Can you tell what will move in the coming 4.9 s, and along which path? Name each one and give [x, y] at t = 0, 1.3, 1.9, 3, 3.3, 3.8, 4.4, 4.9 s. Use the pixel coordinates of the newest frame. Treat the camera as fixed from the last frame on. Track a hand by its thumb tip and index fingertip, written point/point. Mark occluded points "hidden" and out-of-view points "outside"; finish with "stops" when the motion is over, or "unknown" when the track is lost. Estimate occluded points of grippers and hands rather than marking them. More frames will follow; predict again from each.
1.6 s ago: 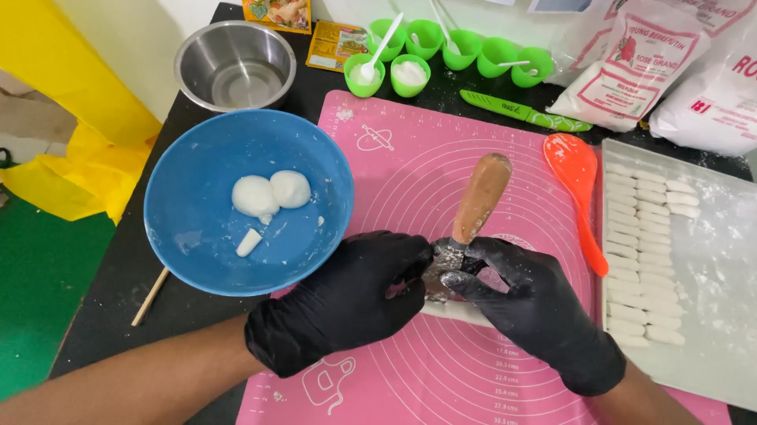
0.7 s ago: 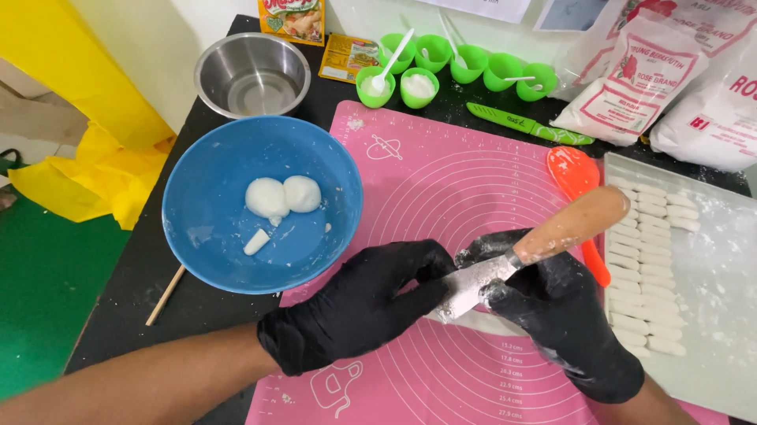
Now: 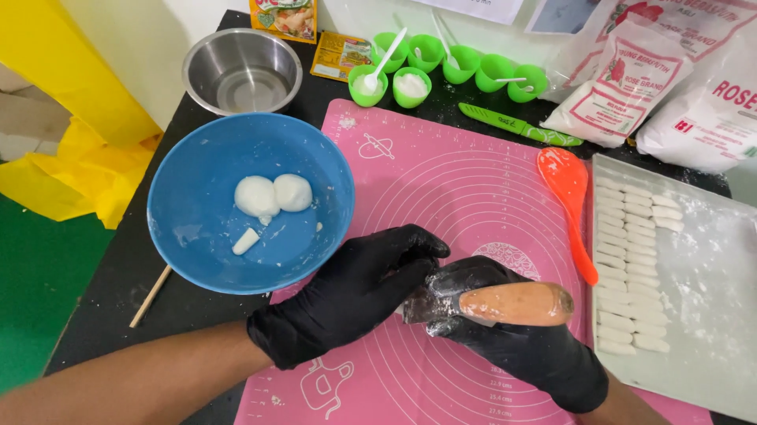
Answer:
metal scraper with wooden handle: [475, 305] [454, 319] [516, 265] [486, 305] [482, 298] [529, 298] [529, 304] [533, 305]
left hand: [429, 260]/[445, 257] [426, 253]/[446, 258] [432, 261]/[449, 258] [418, 295]/[459, 264] [430, 316]/[465, 281] [450, 341]/[480, 303] [445, 343]/[476, 312] [443, 344]/[474, 308]
right hand: [438, 329]/[445, 284] [420, 334]/[415, 309] [474, 292]/[472, 262] [461, 330]/[460, 293] [461, 324]/[459, 289] [507, 327]/[519, 309] [504, 332]/[511, 306] [505, 335]/[508, 306]

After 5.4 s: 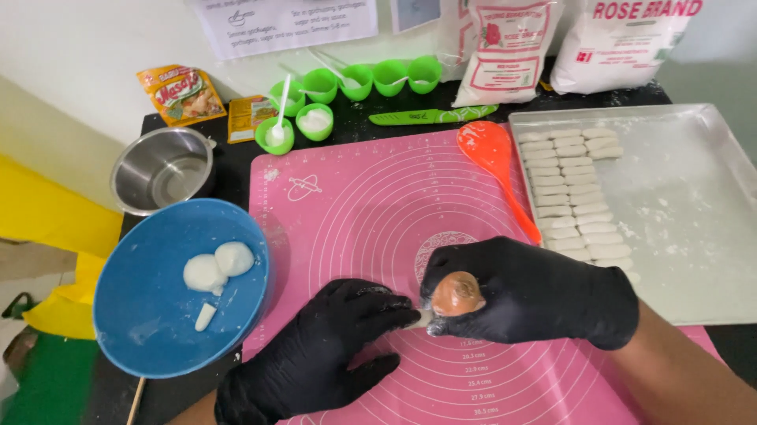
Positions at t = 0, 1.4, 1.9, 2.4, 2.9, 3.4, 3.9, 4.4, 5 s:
metal scraper with wooden handle: [447, 302] [499, 288] [498, 291] [500, 228] [472, 203] [464, 204] [474, 189] [480, 185] [466, 194]
left hand: [397, 357]/[418, 315] [398, 353]/[419, 314] [398, 352]/[419, 313] [397, 351]/[416, 312] [389, 344]/[413, 307] [405, 355]/[399, 277] [409, 374]/[394, 265] [408, 386]/[390, 264] [407, 387]/[376, 255]
right hand: [429, 328]/[434, 311] [473, 321]/[481, 309] [471, 323]/[486, 312] [469, 267]/[467, 251] [456, 223]/[451, 217] [459, 232]/[447, 205] [462, 204]/[460, 190] [470, 200]/[467, 188] [459, 204]/[449, 196]

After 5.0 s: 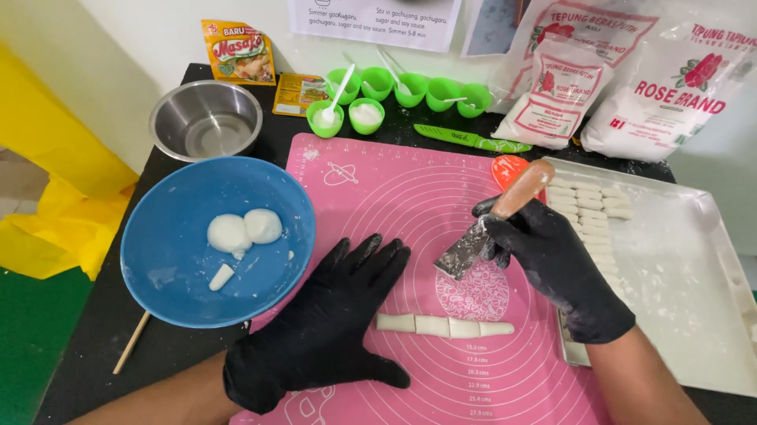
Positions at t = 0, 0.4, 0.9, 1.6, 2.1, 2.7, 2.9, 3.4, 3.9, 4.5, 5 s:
metal scraper with wooden handle: [496, 216] [481, 221] [479, 221] [476, 211] [462, 221] [452, 223] [443, 230] [425, 249] [449, 233] [563, 168] [502, 213]
left hand: [408, 387]/[408, 253] [407, 388]/[406, 253] [406, 389]/[403, 252] [410, 374]/[393, 246] [381, 293]/[394, 270] [361, 293]/[391, 253] [363, 292]/[361, 271] [365, 279]/[379, 230] [366, 292]/[391, 227] [456, 354]/[456, 259] [444, 365]/[456, 264]
right hand: [489, 224]/[478, 215] [472, 228]/[461, 214] [471, 231]/[458, 220] [469, 218]/[458, 211] [451, 235]/[439, 224] [442, 241]/[428, 220] [433, 251]/[419, 229] [422, 279]/[410, 257] [445, 257]/[438, 249] [544, 175]/[531, 171] [497, 229]/[491, 224]

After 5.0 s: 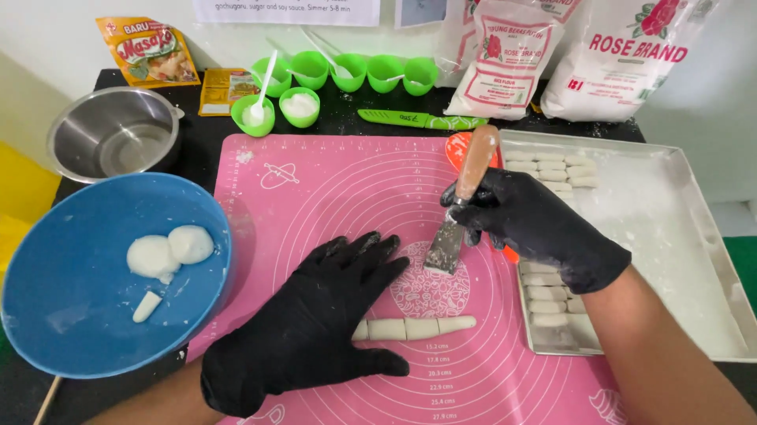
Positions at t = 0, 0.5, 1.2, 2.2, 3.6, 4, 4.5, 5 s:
metal scraper with wooden handle: [461, 198] [456, 216] [444, 222] [458, 217] [482, 216] [515, 163] [514, 166] [465, 190]
left hand: [405, 372]/[409, 262] [403, 374]/[409, 266] [401, 374]/[406, 264] [402, 372]/[409, 265] [399, 373]/[409, 266] [408, 334]/[389, 234] [360, 254]/[374, 221] [362, 253]/[372, 218]
right hand: [456, 216]/[451, 211] [448, 235]/[443, 222] [436, 241]/[427, 225] [462, 239]/[443, 223] [478, 235]/[467, 228] [515, 155]/[499, 155] [518, 157]/[512, 154] [471, 177]/[463, 172]

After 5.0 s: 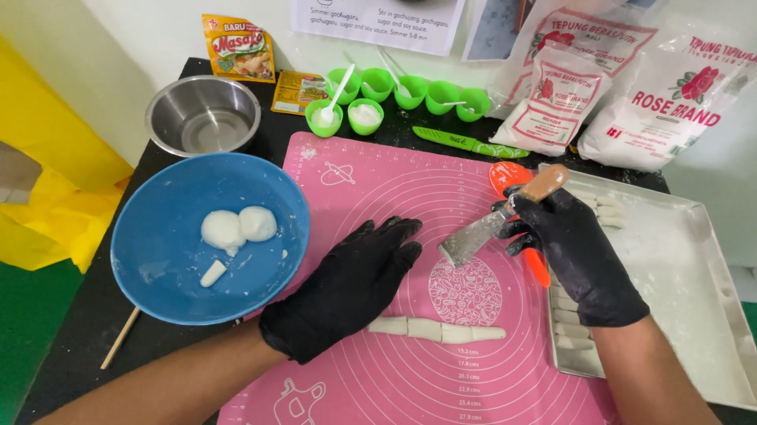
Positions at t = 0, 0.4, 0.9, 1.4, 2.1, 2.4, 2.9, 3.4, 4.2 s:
metal scraper with wooden handle: [506, 211] [461, 248] [511, 188] [453, 219] [413, 210] [395, 233] [426, 213] [535, 167] [537, 162]
left hand: [413, 253]/[422, 224] [422, 250]/[418, 222] [390, 206]/[401, 198] [376, 193]/[387, 179] [339, 192]/[370, 182] [335, 203]/[369, 189] [340, 223]/[369, 197] [352, 229]/[370, 197] [344, 191]/[371, 176]
right hand: [515, 200]/[505, 194] [465, 238]/[462, 229] [516, 173]/[517, 168] [455, 202]/[452, 195] [409, 193]/[407, 193] [389, 217]/[384, 214] [425, 194]/[423, 192] [545, 154]/[544, 151] [545, 149]/[543, 145]

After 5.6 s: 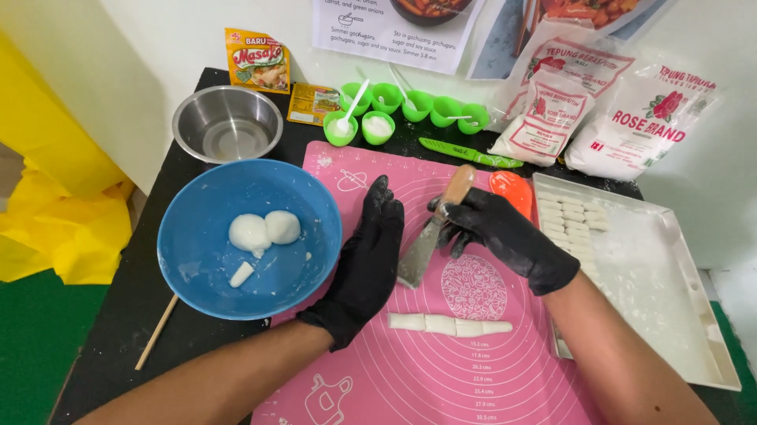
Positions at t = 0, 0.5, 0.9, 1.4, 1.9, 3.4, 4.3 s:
metal scraper with wooden handle: [439, 221] [445, 230] [519, 224] [517, 244] [506, 253] [503, 271] [519, 293]
small tapered white dough piece: [497, 327] [497, 327] [497, 327] [497, 327] [497, 327] [498, 343] [522, 377]
left hand: [405, 202]/[387, 175] [412, 207]/[390, 176] [446, 281]/[451, 255] [466, 352]/[470, 301] [463, 354]/[470, 303] [461, 355]/[470, 302] [470, 328]/[478, 288]
right hand: [441, 208]/[438, 205] [452, 217]/[445, 216] [530, 210]/[511, 210] [521, 230]/[511, 239] [512, 240]/[493, 244] [504, 265]/[497, 269] [525, 277]/[513, 291]

